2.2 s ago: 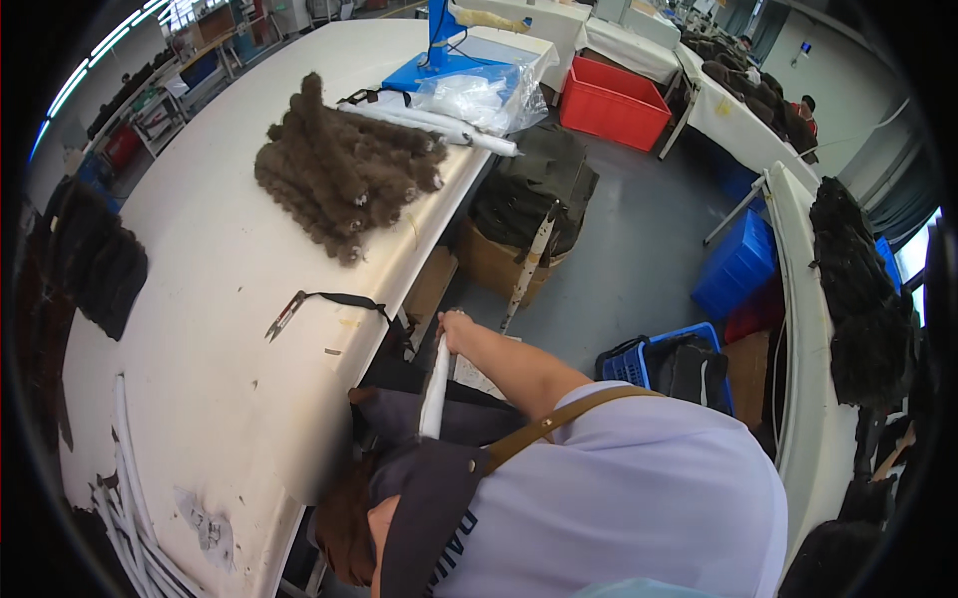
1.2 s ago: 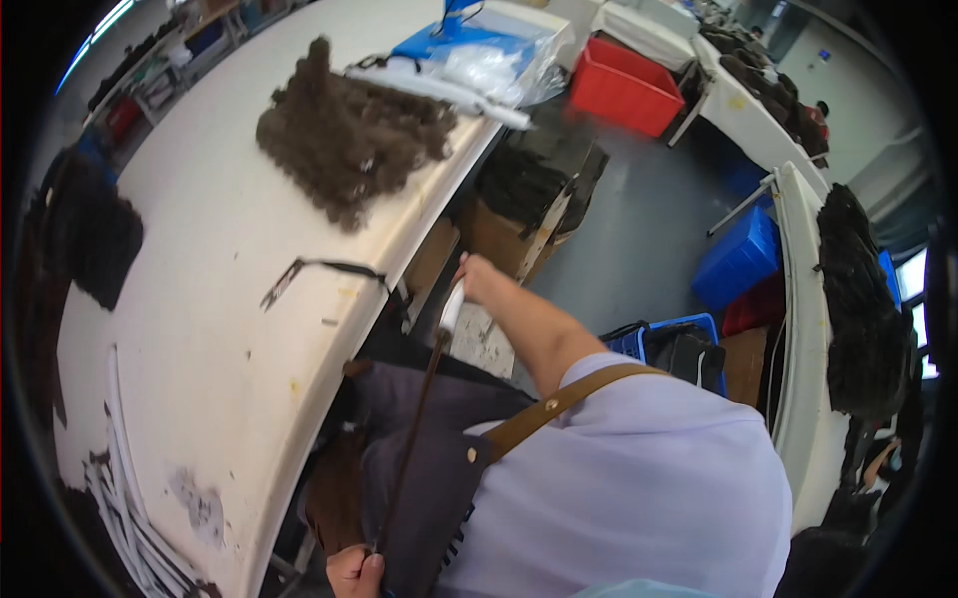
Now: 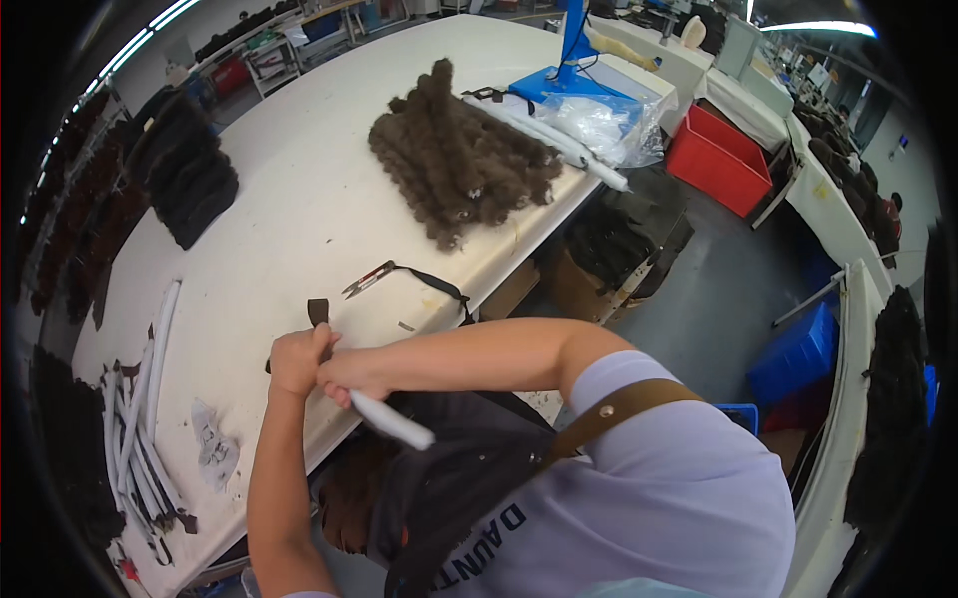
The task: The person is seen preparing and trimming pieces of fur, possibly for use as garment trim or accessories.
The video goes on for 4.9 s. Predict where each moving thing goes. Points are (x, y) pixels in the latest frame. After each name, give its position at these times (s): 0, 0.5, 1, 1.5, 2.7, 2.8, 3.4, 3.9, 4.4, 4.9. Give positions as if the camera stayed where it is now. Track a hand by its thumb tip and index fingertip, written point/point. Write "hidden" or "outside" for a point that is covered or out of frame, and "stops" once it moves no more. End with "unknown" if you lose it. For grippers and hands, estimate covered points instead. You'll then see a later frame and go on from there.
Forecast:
brown fur tube with white backing: (377, 411) (396, 385) (414, 359) (397, 355) (394, 334) (391, 336) (374, 364) (372, 385) (369, 403) (326, 426)
brown fabric ribbon: (317, 314) (310, 295) (319, 301) (313, 313) (266, 400) (304, 386) (242, 446) (245, 452) (246, 443) (251, 455)
left hand: (335, 338)/(322, 343) (325, 322)/(316, 330) (323, 339)/(325, 332) (330, 338)/(324, 343) (253, 473)/(224, 459) (260, 457)/(227, 441) (314, 395)/(325, 393) (333, 417)/(350, 430) (323, 419)/(349, 451) (312, 434)/(341, 451)
right hand: (316, 382)/(326, 381) (459, 443)/(461, 453) (620, 427)/(623, 430) (484, 405)/(482, 378) (398, 368)/(386, 333) (399, 371)/(385, 337) (423, 375)/(398, 348) (409, 379)/(387, 383) (386, 386)/(395, 420) (351, 338)/(346, 313)

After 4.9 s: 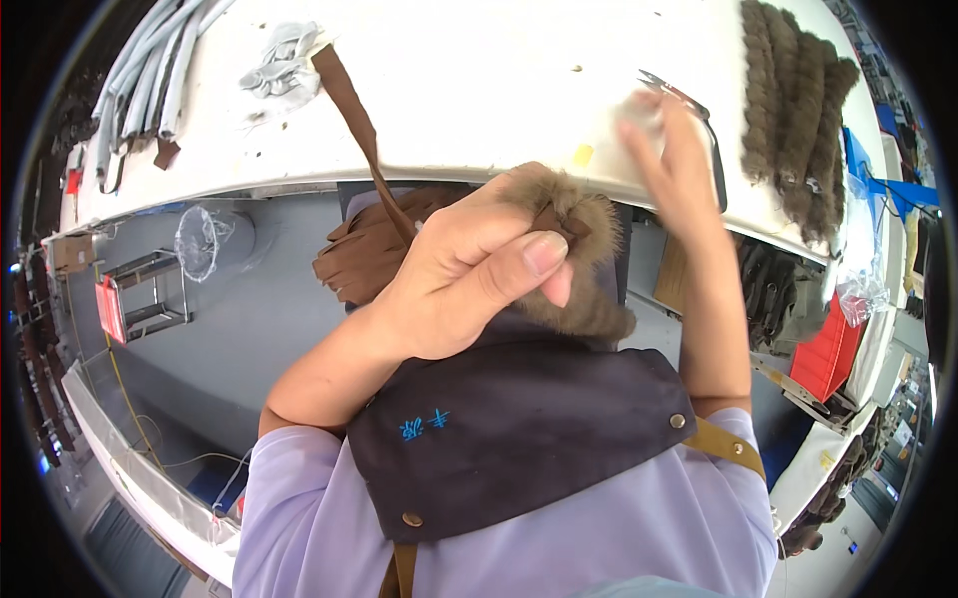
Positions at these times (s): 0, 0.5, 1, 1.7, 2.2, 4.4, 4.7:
brown fur tube with white backing: (581, 247) (553, 235) (538, 217) (527, 231) (527, 234) (530, 257) (532, 264)
brown fabric ribbon: (368, 149) (350, 159) (366, 168) (372, 178) (371, 178) (381, 182) (386, 185)
metal thread snips with black cord: (674, 93) (666, 79) (638, 307) (583, 311) (585, 310) (586, 326) (584, 320)
left hand: (553, 240)/(551, 290) (550, 275)/(540, 262) (540, 262)/(518, 281) (537, 290)/(548, 298) (551, 295)/(552, 308) (552, 317)/(529, 316) (558, 330)/(530, 306)
right hand: (626, 130)/(642, 101) (667, 88)/(672, 81) (683, 252)/(605, 357) (624, 280)/(563, 364) (613, 272)/(581, 368) (614, 295)/(589, 380) (607, 295)/(586, 373)

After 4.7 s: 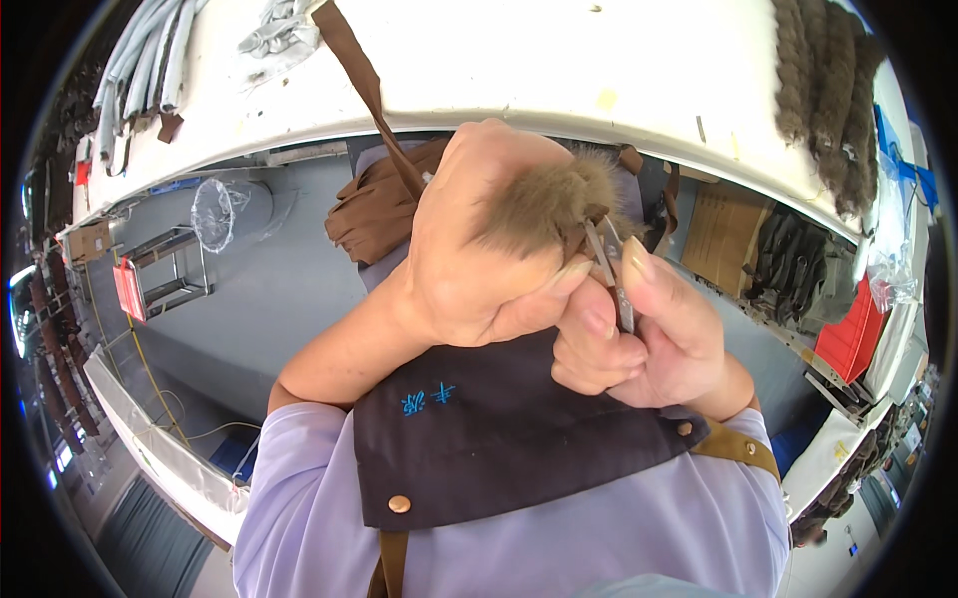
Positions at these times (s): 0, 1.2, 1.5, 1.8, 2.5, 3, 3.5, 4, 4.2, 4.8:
brown fur tube with white backing: (551, 202) (562, 182) (594, 200) (618, 221) (629, 228) (620, 233) (614, 244) (617, 219) (618, 207) (594, 166)
brown fabric ribbon: (379, 117) (381, 111) (376, 114) (375, 117) (345, 119) (361, 139) (371, 130) (366, 121) (366, 118) (355, 114)
metal thread snips with black cord: (612, 266) (611, 257) (709, 254) (692, 207) (700, 252) (659, 169) (694, 186) (699, 187) (710, 301) (618, 256)
left hand: (582, 279)/(549, 251) (575, 248)/(592, 276) (567, 237)/(564, 290) (512, 169)/(483, 266) (557, 203)/(539, 178) (576, 228)/(576, 247) (567, 222)/(578, 231) (570, 211)/(578, 217) (572, 204)/(577, 210) (562, 212)/(561, 208)
right hand: (639, 238)/(614, 331) (641, 235)/(607, 317) (724, 255)/(663, 260) (574, 265)/(648, 219) (592, 239)/(666, 247) (611, 234)/(627, 182) (615, 226)/(649, 179) (638, 219)/(663, 195) (729, 301)/(648, 275) (664, 231)/(603, 302)

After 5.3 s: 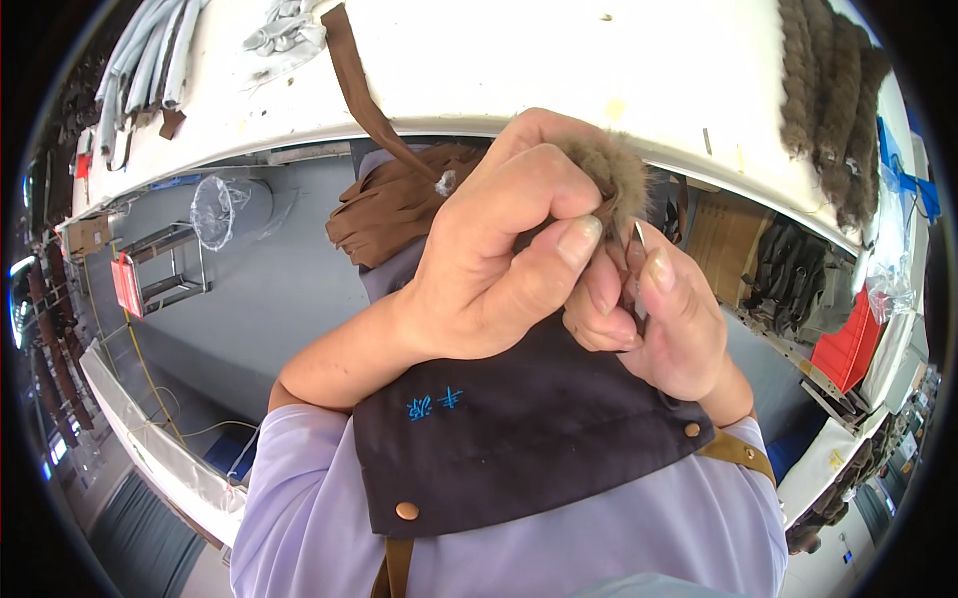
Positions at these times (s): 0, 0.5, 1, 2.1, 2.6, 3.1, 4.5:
brown fur tube with white backing: (608, 179) (597, 176) (624, 252) (609, 187) (609, 180) (615, 214) (573, 139)
brown fabric ribbon: (370, 118) (372, 119) (370, 115) (377, 116) (376, 120) (376, 108) (576, 276)
metal thread snips with black cord: (629, 266) (610, 236) (711, 206) (654, 289) (629, 256) (697, 202) (631, 115)
left hand: (577, 232)/(571, 224) (572, 233)/(561, 232) (533, 196)/(528, 221) (566, 200)/(597, 194) (577, 220)/(594, 208) (588, 205)/(583, 233) (628, 253)/(635, 173)
right hand: (666, 239)/(616, 311) (637, 228)/(615, 287) (610, 237)/(663, 218) (716, 264)/(621, 318) (666, 222)/(618, 309) (688, 207)/(643, 214) (572, 174)/(620, 130)

